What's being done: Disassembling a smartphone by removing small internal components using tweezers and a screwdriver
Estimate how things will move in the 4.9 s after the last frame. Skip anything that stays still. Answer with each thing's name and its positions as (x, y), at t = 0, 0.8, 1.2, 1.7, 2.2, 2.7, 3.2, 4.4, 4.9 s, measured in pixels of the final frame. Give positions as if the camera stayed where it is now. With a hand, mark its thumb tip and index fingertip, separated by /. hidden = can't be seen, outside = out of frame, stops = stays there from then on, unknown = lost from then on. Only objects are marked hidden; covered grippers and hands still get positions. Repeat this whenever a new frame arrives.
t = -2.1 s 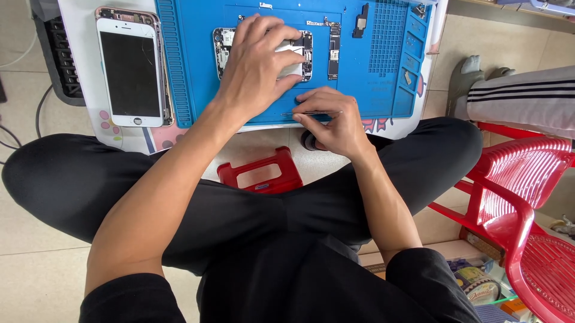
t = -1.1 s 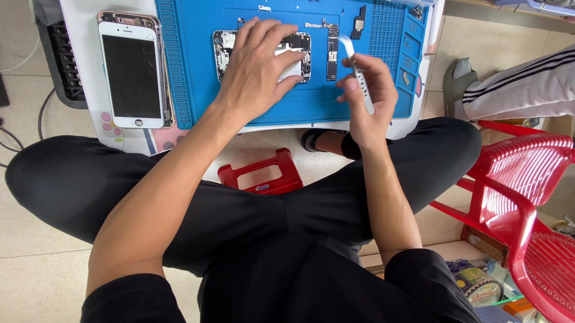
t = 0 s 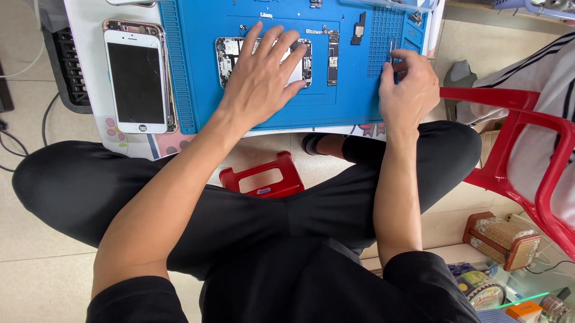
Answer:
silver precision screwdriver: hidden outside outside (370, 44) (352, 46) (339, 47) (336, 50) (328, 55) (326, 50)
right hand: (388, 67)/(393, 56) outside outside (363, 47)/(367, 40) (335, 50)/(344, 43) (324, 51)/(331, 43) (322, 55)/(329, 45) (325, 63)/(334, 38) (325, 54)/(328, 34)

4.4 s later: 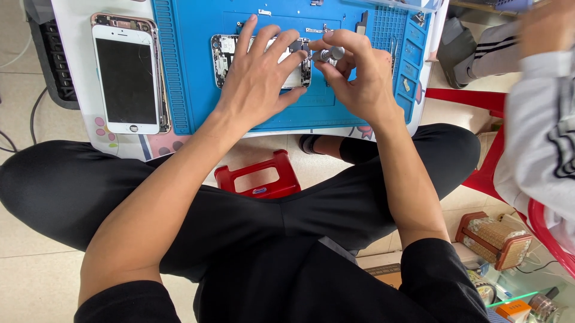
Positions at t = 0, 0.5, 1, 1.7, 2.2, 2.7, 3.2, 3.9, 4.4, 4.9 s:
right hand: (322, 63)/(331, 37) (322, 53)/(326, 33) (321, 50)/(320, 41) (325, 50)/(321, 34) (321, 52)/(320, 37) (330, 47)/(324, 30) (321, 54)/(319, 37) (321, 56)/(318, 37) (320, 54)/(316, 38) (324, 51)/(318, 37)

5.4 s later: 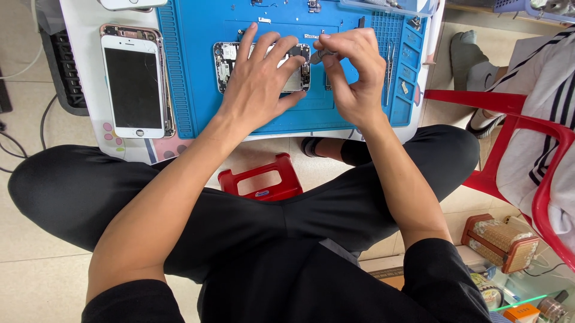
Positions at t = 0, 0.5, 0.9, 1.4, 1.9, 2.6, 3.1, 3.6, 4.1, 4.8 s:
curved metal tweezers: (390, 74) (390, 74) (390, 74) (390, 74) (390, 74) (390, 74) (390, 74) (390, 74) (390, 74) (402, 52)
silver precision screwdriver: (319, 55) (319, 50) (323, 48) (339, 41) (337, 42) (396, 0) outside outside outside outside
left hand: (302, 89)/(296, 59) (300, 88)/(294, 62) (300, 89)/(295, 62) (302, 78)/(301, 58) (305, 69)/(297, 73) (305, 67)/(295, 73) (300, 64)/(289, 66) (298, 60)/(299, 63) (310, 74)/(308, 73) (309, 74)/(311, 75)
right hand: (324, 56)/(317, 42) (316, 61)/(324, 27) (319, 59)/(335, 24) (326, 57)/(373, 8) (323, 60)/(367, 11) outside outside outside (403, 6)/outside (392, 51)/(410, 32)

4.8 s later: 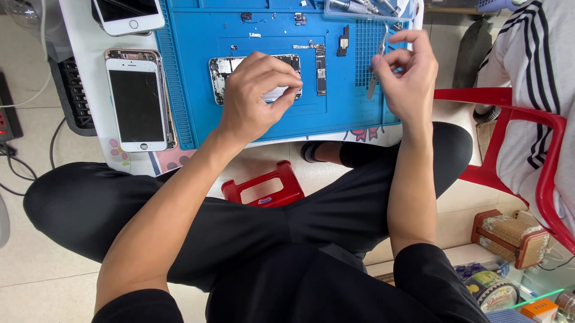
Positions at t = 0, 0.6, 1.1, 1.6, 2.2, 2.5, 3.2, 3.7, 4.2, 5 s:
curved metal tweezers: (377, 63) (354, 68) (361, 76) (343, 89) (341, 89) (341, 87) (341, 83) (328, 115) (316, 129) (310, 128)
left hand: (297, 87)/(298, 88) (285, 74)/(284, 75) (285, 79)/(289, 62) (292, 85)/(297, 75) (294, 88)/(298, 79) (295, 87)/(299, 81) (296, 88)/(298, 81) (286, 93)/(294, 80) stops
right hand: (378, 58)/(392, 40) (357, 70)/(361, 48) (342, 77)/(345, 72) (318, 90)/(322, 81) (318, 87)/(319, 83) (318, 87)/(320, 85) (323, 82)/(324, 82) (314, 117)/(312, 115) (304, 130)/(303, 126) (298, 129)/(298, 125)

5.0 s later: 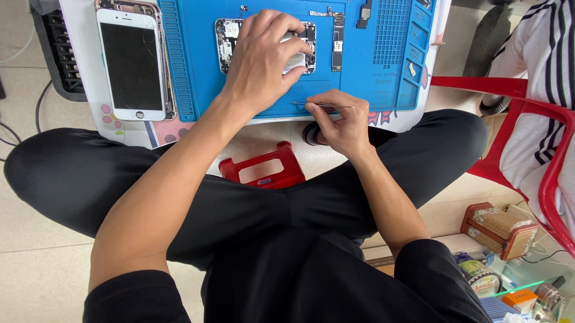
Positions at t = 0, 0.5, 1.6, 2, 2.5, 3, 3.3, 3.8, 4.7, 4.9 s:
curved metal tweezers: (323, 105) (325, 104) (325, 106) (319, 108) (318, 108) (321, 106) (321, 104) (318, 106) (340, 97) (378, 65)
right hand: (308, 106)/(309, 101) (311, 105)/(311, 101) (312, 109)/(314, 104) (306, 109)/(307, 106) (305, 109)/(306, 106) (307, 107)/(308, 103) (307, 105)/(308, 100) (305, 106)/(307, 103) (322, 98)/(322, 91) (366, 74)/(377, 56)

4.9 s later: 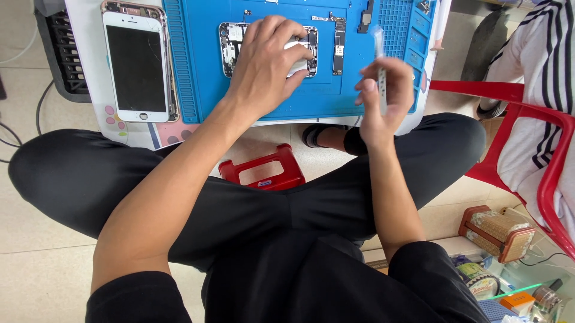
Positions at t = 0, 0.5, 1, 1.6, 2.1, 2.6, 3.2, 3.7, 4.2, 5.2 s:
curved metal tweezers: (381, 72) (415, 50) (401, 62) stops
silver precision screwdriver: hidden hidden hidden outside outside (358, 55) (349, 48) (345, 49) stops
left hand: (304, 66)/(308, 56) (304, 66)/(306, 47) (306, 66)/(306, 43) (309, 66)/(310, 39) (308, 69)/(311, 42) (309, 71)/(311, 41) (307, 69)/(310, 45) (306, 68)/(310, 46) (306, 69)/(310, 46) (306, 69)/(307, 57)
right hand: (367, 79)/(379, 62) (409, 53)/(415, 40) (399, 54)/(405, 46) outside outside (343, 57)/(352, 49) (333, 54)/(337, 41) (332, 55)/(335, 45) stops

